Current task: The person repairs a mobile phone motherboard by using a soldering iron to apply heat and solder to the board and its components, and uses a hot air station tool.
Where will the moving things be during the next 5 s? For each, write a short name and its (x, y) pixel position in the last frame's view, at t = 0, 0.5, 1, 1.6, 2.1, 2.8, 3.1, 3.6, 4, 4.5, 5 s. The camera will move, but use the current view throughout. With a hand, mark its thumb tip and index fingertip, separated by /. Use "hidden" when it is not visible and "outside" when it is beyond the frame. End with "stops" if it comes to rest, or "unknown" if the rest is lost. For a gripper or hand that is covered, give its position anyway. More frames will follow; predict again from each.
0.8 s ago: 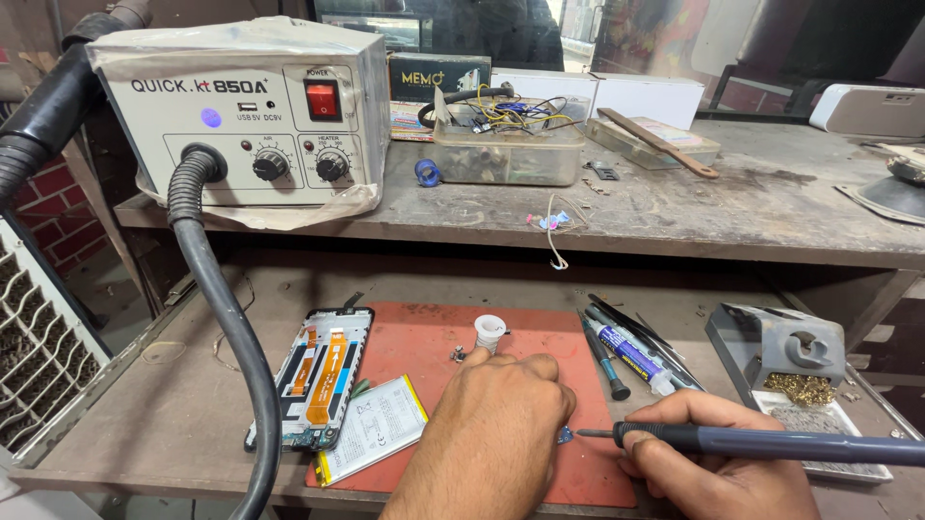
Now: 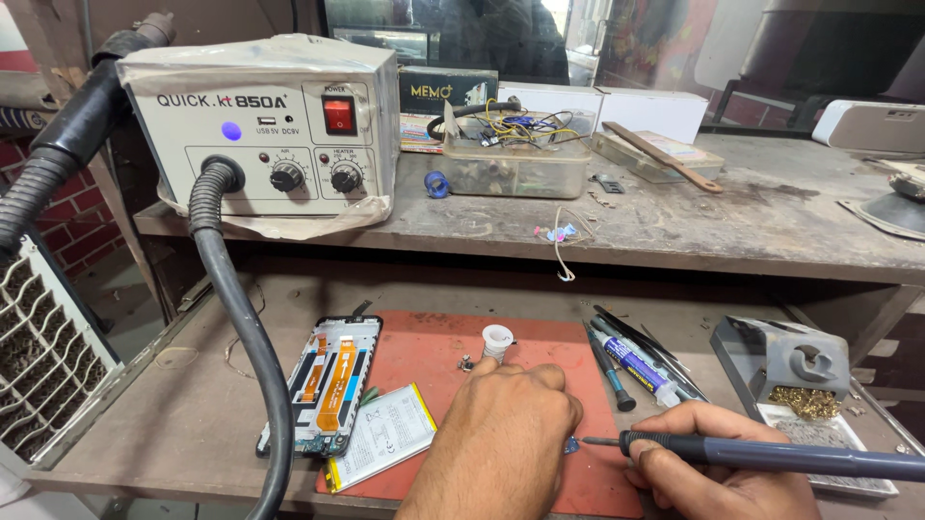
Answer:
left hand: (542, 443)/(558, 436) (542, 443)/(556, 435) (535, 440)/(549, 440) (537, 445)/(547, 452) (539, 451)/(550, 451) (540, 444)/(552, 447) stops
right hand: (644, 453)/(645, 442) (641, 451)/(644, 442) (640, 453)/(642, 445) (638, 456)/(638, 447) (647, 470)/(638, 463) (646, 465)/(639, 460) (642, 460)/(638, 445) (637, 451)/(638, 447) stops

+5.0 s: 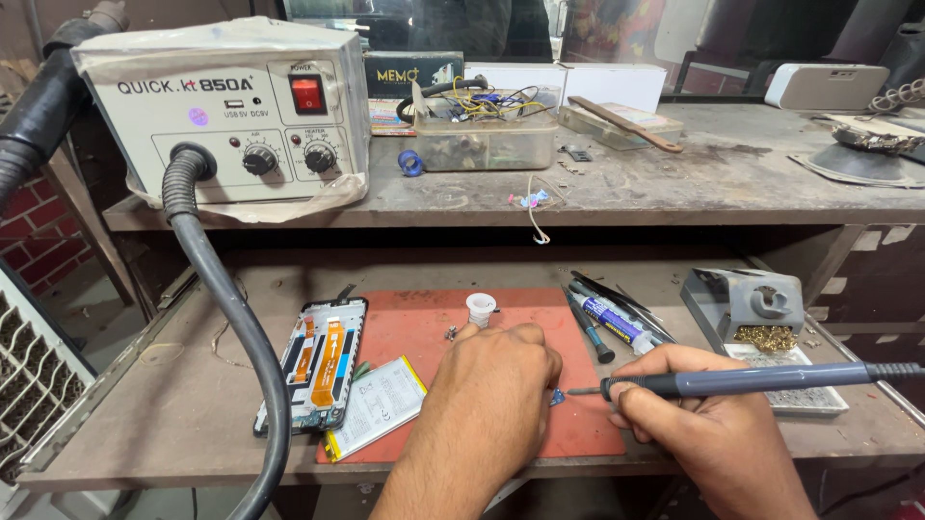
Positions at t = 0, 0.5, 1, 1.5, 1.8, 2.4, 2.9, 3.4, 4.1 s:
left hand: (537, 384)/(542, 386) (535, 385)/(543, 385) (536, 385)/(544, 385) (534, 388)/(542, 388) (531, 386)/(542, 386) (527, 388)/(541, 388) (529, 386)/(542, 388) (539, 384)/(547, 387) (509, 353)/(522, 316)
right hand: (623, 393)/(623, 387) (621, 389)/(622, 386) (619, 389)/(620, 386) (619, 388)/(620, 385) (619, 390)/(619, 381) (620, 394)/(620, 387) (621, 393)/(620, 385) (627, 391)/(626, 373) (689, 354)/(669, 339)

